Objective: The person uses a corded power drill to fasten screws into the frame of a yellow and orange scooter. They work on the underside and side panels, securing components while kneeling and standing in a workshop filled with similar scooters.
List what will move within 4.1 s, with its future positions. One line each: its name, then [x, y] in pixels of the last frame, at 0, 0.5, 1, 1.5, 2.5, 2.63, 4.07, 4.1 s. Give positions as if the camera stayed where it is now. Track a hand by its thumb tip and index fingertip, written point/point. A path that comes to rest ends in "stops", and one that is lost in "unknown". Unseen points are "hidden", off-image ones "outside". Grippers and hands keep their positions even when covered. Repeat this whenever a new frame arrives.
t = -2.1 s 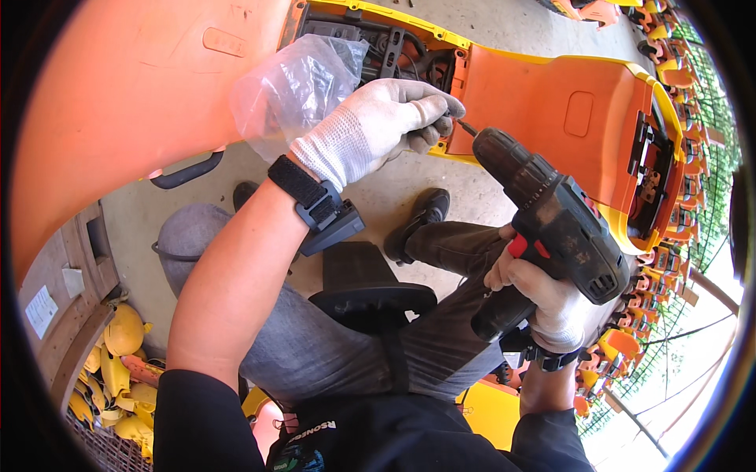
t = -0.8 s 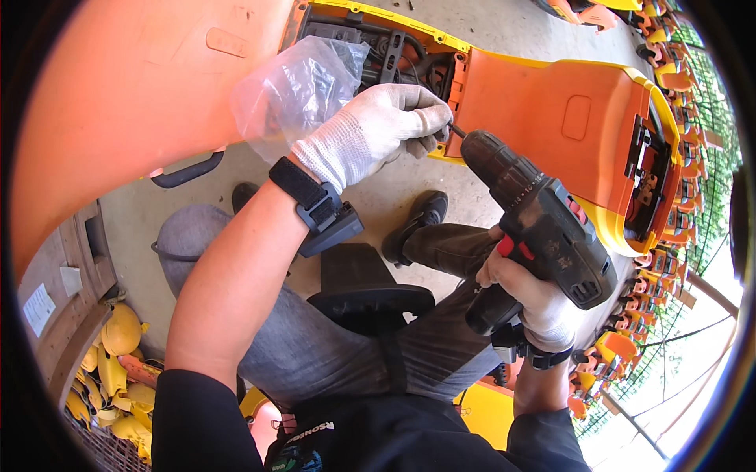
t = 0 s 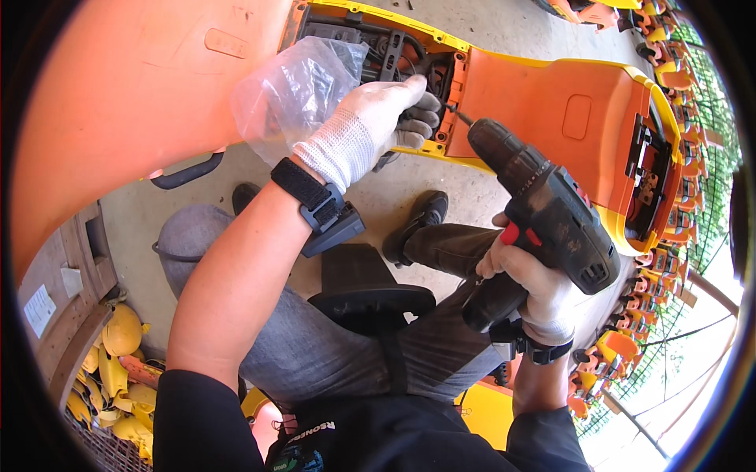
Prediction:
black power drill: [548, 210] [534, 115] [515, 86] [510, 80] [506, 42] [505, 40] [497, 31] [496, 31]
left hand: [420, 82]/[434, 105] [410, 107]/[427, 105] [404, 104]/[422, 103] [404, 105]/[422, 102] [408, 102]/[426, 102] [405, 102]/[424, 101] [388, 101]/[408, 93] [388, 101]/[407, 93]
right hand: [506, 251]/[509, 214] [498, 129]/[496, 123] [481, 95]/[481, 99] [481, 87]/[478, 95] [493, 32]/[500, 45] [492, 29]/[500, 42] [504, 60]/[504, 66] [503, 60]/[503, 66]

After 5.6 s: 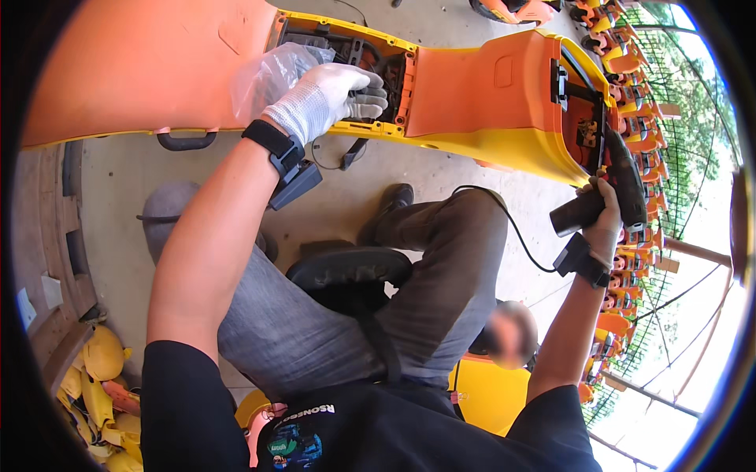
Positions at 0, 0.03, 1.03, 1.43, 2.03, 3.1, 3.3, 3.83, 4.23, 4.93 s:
black power drill: [621, 183] [621, 185] [608, 171] [603, 165] [594, 234] [533, 261] [534, 288] [563, 312] [568, 292] [630, 203]
left hand: [361, 75]/[376, 81] [362, 74]/[379, 81] [361, 92]/[365, 106] [348, 97]/[360, 94] [303, 39]/[306, 47] [193, 335]/[199, 343] [236, 415]/[240, 431] [428, 385]/[412, 374] [460, 320]/[443, 317] [518, 283]/[513, 275]
right hand: [600, 179]/[598, 171] [600, 181]/[597, 174] [586, 174]/[591, 167] [580, 169]/[581, 160] [587, 226]/[583, 214] [523, 255]/[520, 258] [523, 287]/[520, 290] [555, 319]/[552, 318] [563, 310]/[559, 306] [631, 221]/[626, 209]

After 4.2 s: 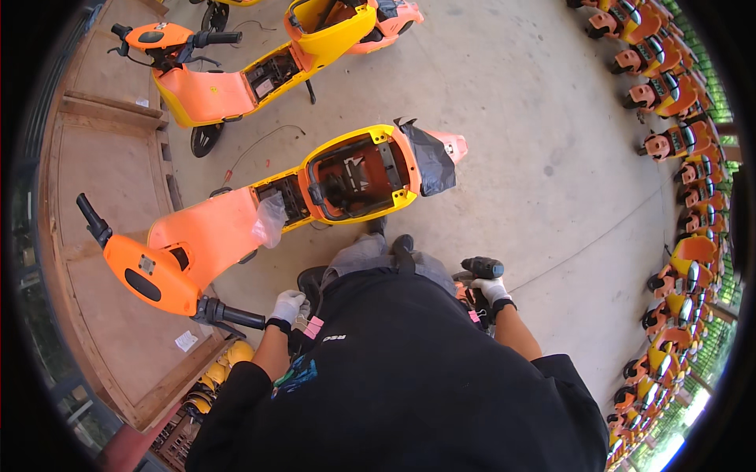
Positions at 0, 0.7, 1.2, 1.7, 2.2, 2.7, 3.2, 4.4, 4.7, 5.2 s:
black power drill: [482, 269] [509, 175] [493, 151] [497, 161] [504, 162] [508, 169] [483, 179] [439, 167] [435, 159] [440, 164]
left hand: [303, 294]/[304, 294] [349, 279]/[351, 275] [409, 232]/[409, 226] [429, 218]/[434, 213] [434, 209]/[444, 208] [438, 209]/[448, 209] [429, 192]/[434, 189] [424, 183]/[424, 180] stops
right hand: [472, 285]/[474, 281] [512, 194]/[505, 184] [508, 173]/[500, 166] [513, 184]/[505, 177] [517, 186]/[507, 179] [518, 185]/[512, 182] [495, 181]/[482, 175] [453, 168]/[441, 164] stops

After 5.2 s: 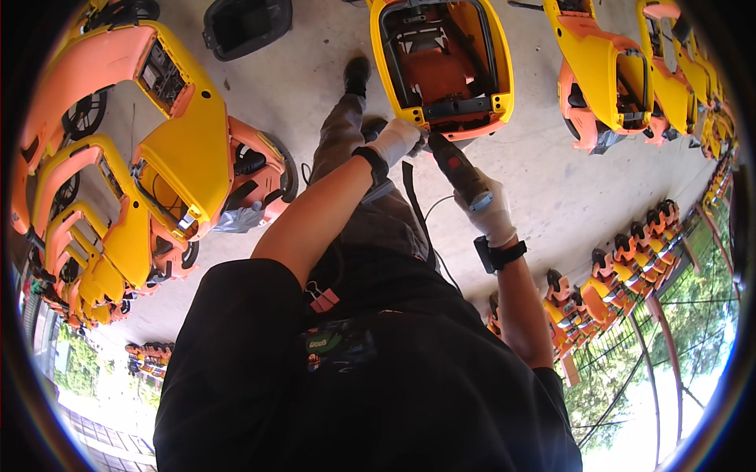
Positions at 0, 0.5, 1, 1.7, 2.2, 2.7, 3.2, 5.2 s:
black power drill: [461, 172] [459, 174] [460, 174] [462, 174] [463, 166] [444, 163] [452, 161] [505, 218]
left hand: [418, 132]/[429, 136] [419, 135]/[427, 137] [421, 131]/[419, 136] [419, 129]/[429, 129] [420, 126]/[428, 127] [345, 128]/[355, 125] [373, 124]/[377, 127] [440, 128]/[446, 131]
right hand: [457, 191]/[461, 177] [459, 191]/[462, 178] [460, 191]/[461, 179] [460, 190]/[462, 178] [454, 186]/[458, 170] [438, 183]/[446, 168] [439, 180]/[445, 166] [475, 241]/[481, 219]

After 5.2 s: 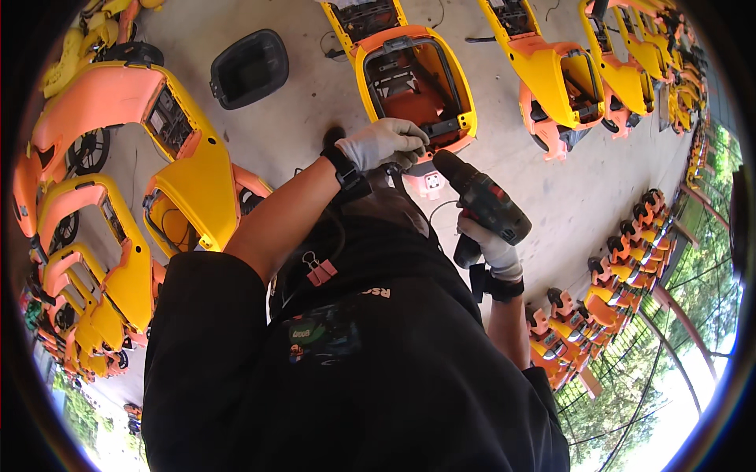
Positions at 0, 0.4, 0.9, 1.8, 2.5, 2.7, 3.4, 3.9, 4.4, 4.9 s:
black power drill: [483, 201] [482, 198] [479, 199] [484, 201] [481, 173] [476, 169] [482, 165] [484, 164] [485, 164] [492, 162]
left hand: [419, 141]/[424, 144] [417, 138]/[422, 143] [420, 139]/[417, 149] [455, 144]/[456, 151] [455, 142]/[454, 144] [452, 143]/[451, 144] [450, 146]/[452, 147] [428, 148]/[435, 150] stops
right hand: [462, 224]/[464, 207] [462, 223]/[462, 205] [461, 237]/[459, 221] [482, 214]/[486, 204] [477, 187]/[483, 179] [473, 185]/[480, 176] [474, 182]/[478, 170] [476, 181]/[481, 167] stops

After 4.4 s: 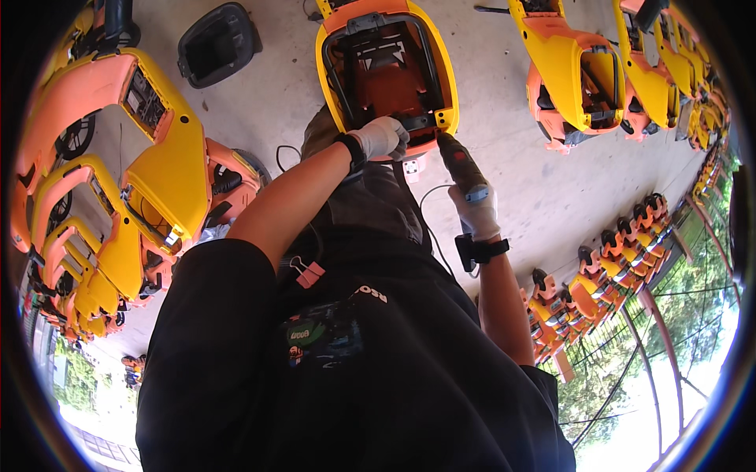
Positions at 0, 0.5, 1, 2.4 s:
left hand: [397, 141]/[407, 141] [402, 143]/[408, 145] [431, 148]/[435, 139] [434, 153]/[436, 135]

